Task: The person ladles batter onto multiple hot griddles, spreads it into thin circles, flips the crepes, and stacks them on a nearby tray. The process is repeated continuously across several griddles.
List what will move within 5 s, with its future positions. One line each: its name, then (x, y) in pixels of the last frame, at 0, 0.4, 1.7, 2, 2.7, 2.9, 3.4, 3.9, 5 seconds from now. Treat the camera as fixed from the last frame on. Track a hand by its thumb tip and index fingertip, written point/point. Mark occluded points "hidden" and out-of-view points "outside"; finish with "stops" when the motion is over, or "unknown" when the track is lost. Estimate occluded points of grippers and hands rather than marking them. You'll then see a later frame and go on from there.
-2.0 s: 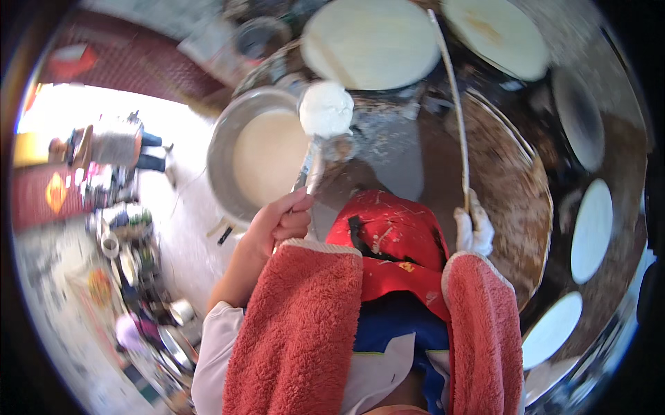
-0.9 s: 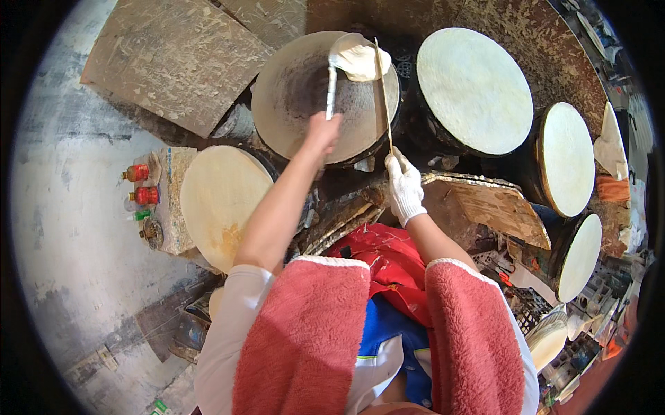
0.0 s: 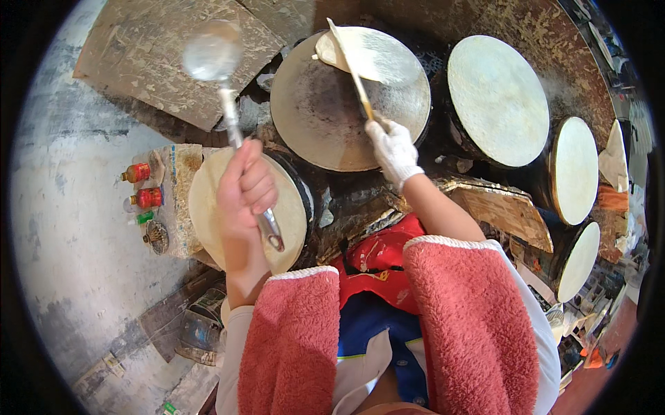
metal ladle: (228, 104) (193, 169) (239, 293) (242, 286) (224, 323) (224, 327) (221, 308) (236, 284) (305, 246)
wooden spreader stick: (353, 75) (346, 77) (317, 63) (351, 129) (308, 123) (358, 135) (366, 119) (384, 110) (398, 58)
left hand: (244, 139)/(242, 164) (226, 206)/(237, 231) (289, 311)/(312, 325) (283, 302)/(301, 319) (257, 337)/(270, 353) (253, 338)/(265, 354) (246, 323)/(258, 340) (267, 308)/(280, 329) (346, 276)/(360, 303)
right hand: (373, 128)/(378, 118) (380, 122)/(382, 115) (370, 70)/(363, 63) (425, 132)/(413, 122) (325, 173)/(326, 178) (363, 177)/(360, 186) (378, 152)/(370, 169) (414, 153)/(406, 171) (429, 100)/(427, 118)

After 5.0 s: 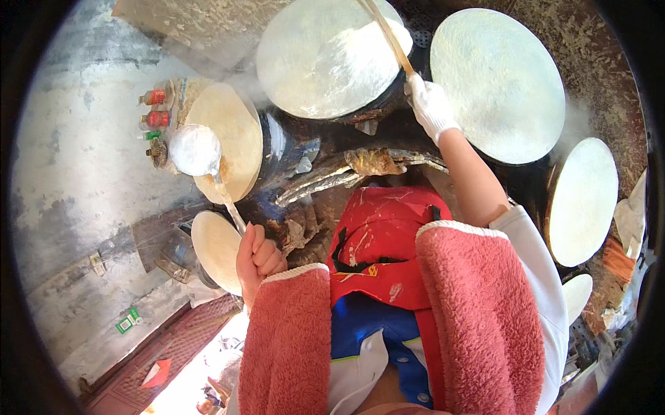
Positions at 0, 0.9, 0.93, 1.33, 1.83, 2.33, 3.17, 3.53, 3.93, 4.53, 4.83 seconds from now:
metal ladle: (219, 187) (290, 90) (287, 89) (300, 95) (259, 114) (189, 206) (225, 231) (213, 233) (175, 274) (210, 272) (213, 250)
wooden spreader stick: (387, 33) (346, 67) (342, 67) (339, 82) (419, 64) (327, 63) (307, 43) (307, 48) (251, 127) (301, 40) outside
golden cooked crepe: (229, 135) (229, 135) (229, 135) (229, 135) (229, 135) (229, 135) (229, 135) (229, 135) (229, 135) (214, 127) (288, 42)
left hand: (248, 222)/(251, 249) (301, 104)/(300, 117) (300, 103)/(299, 116) (311, 102)/(307, 114) (256, 140)/(252, 159) (209, 239)/(220, 256) (234, 258)/(238, 273) (222, 257)/(226, 271) (196, 298)/(205, 307) (223, 291)/(226, 302) (226, 275)/(230, 289)
right hand: (413, 81)/(411, 100) (378, 113)/(385, 124) (377, 115)/(385, 127) (357, 130)/(354, 147) (437, 134)/(446, 113) (372, 108)/(370, 92) (345, 71)/(336, 51) (350, 90)/(340, 71) (280, 172)/(284, 158) (199, 143)/(210, 130) (347, 23)/(359, 27)

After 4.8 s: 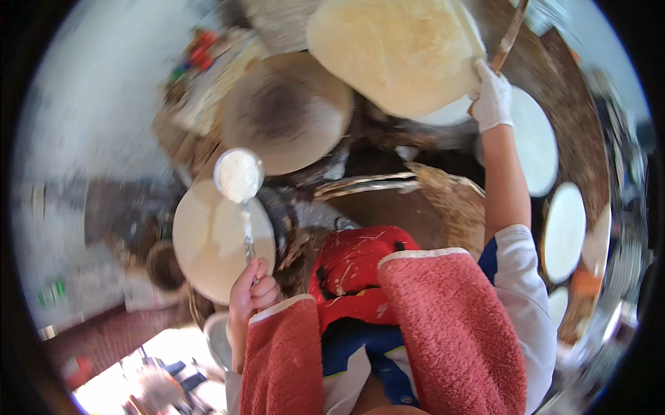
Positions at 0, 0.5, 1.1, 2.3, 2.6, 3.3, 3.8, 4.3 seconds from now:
metal ladle: (246, 216) (458, 251) (526, 301) (256, 352) (258, 339) (207, 411) (247, 407) (287, 321)
wooden spreader stick: (509, 39) (570, 359) outside (258, 319) (253, 324) (220, 379) (273, 348) (328, 213)
golden cooked crepe: (395, 52) (567, 306) (462, 409) hidden hidden hidden hidden hidden
left hand: (253, 257)/(256, 276) (424, 269)/(417, 285) (518, 304)/(513, 311) (276, 355)/(283, 364) (278, 341)/(282, 349) (221, 414)/outside (264, 410)/outside (297, 336)/(299, 353)
right hand: (479, 62)/(478, 68) (570, 350)/(566, 350) outside (298, 314)/(295, 305) (273, 319)/(277, 313) (257, 369)/(251, 365) (317, 325)/(299, 319) (395, 270)/(398, 266)

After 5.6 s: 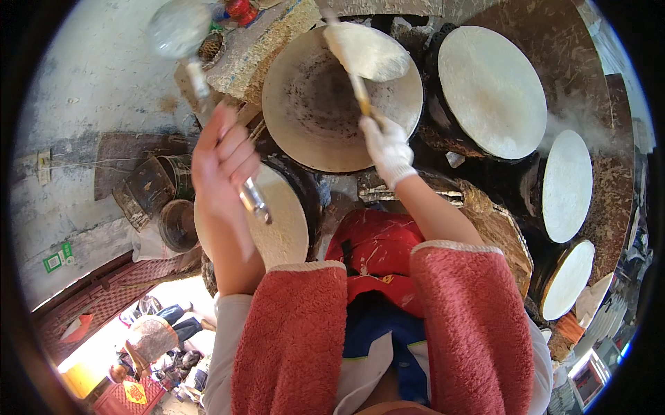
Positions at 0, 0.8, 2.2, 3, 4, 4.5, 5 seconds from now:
metal ladle: (198, 83) (170, 213) (226, 300) (208, 326) (204, 306) (224, 295) (248, 284)
wooden spreader stick: (351, 71) (336, 79) (321, 112) (298, 141) (316, 170) (364, 165) (394, 162)
left hand: (215, 109)/(216, 136) (200, 235)/(212, 257) (262, 313)/(279, 328) (233, 334)/(244, 349) (228, 320)/(236, 337) (249, 312)/(260, 331) (276, 302)/(289, 323)
right hand: (371, 122)/(375, 115) (375, 117)/(377, 108) (385, 107)/(376, 100) (315, 188)/(317, 192) (357, 206)/(351, 217) (404, 207)/(402, 208) (450, 189)/(442, 202)

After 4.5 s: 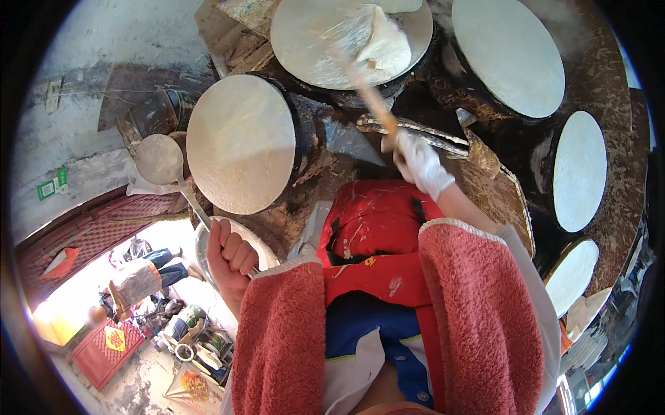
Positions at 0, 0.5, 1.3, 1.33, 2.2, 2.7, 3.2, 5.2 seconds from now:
metal ladle: (189, 195) (213, 176) (320, 101) (329, 90) (335, 63) (298, 127) (325, 216) (223, 300)
wooden spreader stick: (366, 91) (398, 93) (405, 43) (400, 47) (366, 52) (350, 84) (360, 248) (248, 319)
left hand: (212, 221)/(218, 244) (240, 206)/(247, 232) (328, 128)/(324, 151) (338, 118)/(333, 140) (343, 71)/(342, 83) (307, 165)/(309, 184) (357, 240)/(358, 245) (241, 316)/(240, 321)
right hand: (403, 141)/(401, 144) (455, 131)/(446, 148) (438, 89)/(435, 99) (432, 87)/(429, 98) (399, 103)/(394, 118) (405, 126)/(402, 120) (387, 115)/(390, 115) (314, 163)/(317, 158)

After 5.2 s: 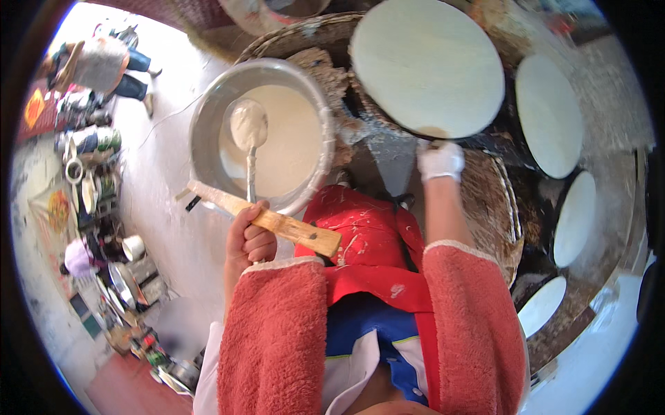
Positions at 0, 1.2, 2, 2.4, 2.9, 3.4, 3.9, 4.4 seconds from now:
metal ladle: (250, 164) (197, 187) (196, 184) (238, 159) (239, 145) (269, 128) (224, 213) (280, 118)
wooden spreader stick: (264, 218) (216, 224) (216, 223) (249, 189) (329, 167) (315, 142) (320, 223) (319, 157)
left hand: (254, 205)/(249, 212) (211, 217)/(207, 221) (207, 216)/(203, 221) (257, 182)/(248, 197) (249, 155)/(249, 167) (279, 143)/(271, 153) (235, 239)/(233, 251) (283, 142)/(280, 151)
right hand: (435, 141)/(438, 140) (350, 154)/(351, 161) (346, 123)/(352, 124) (318, 152)/(330, 140) (342, 199)/(337, 204) (340, 172)/(339, 177) (359, 258)/(357, 265) (331, 184)/(327, 192)

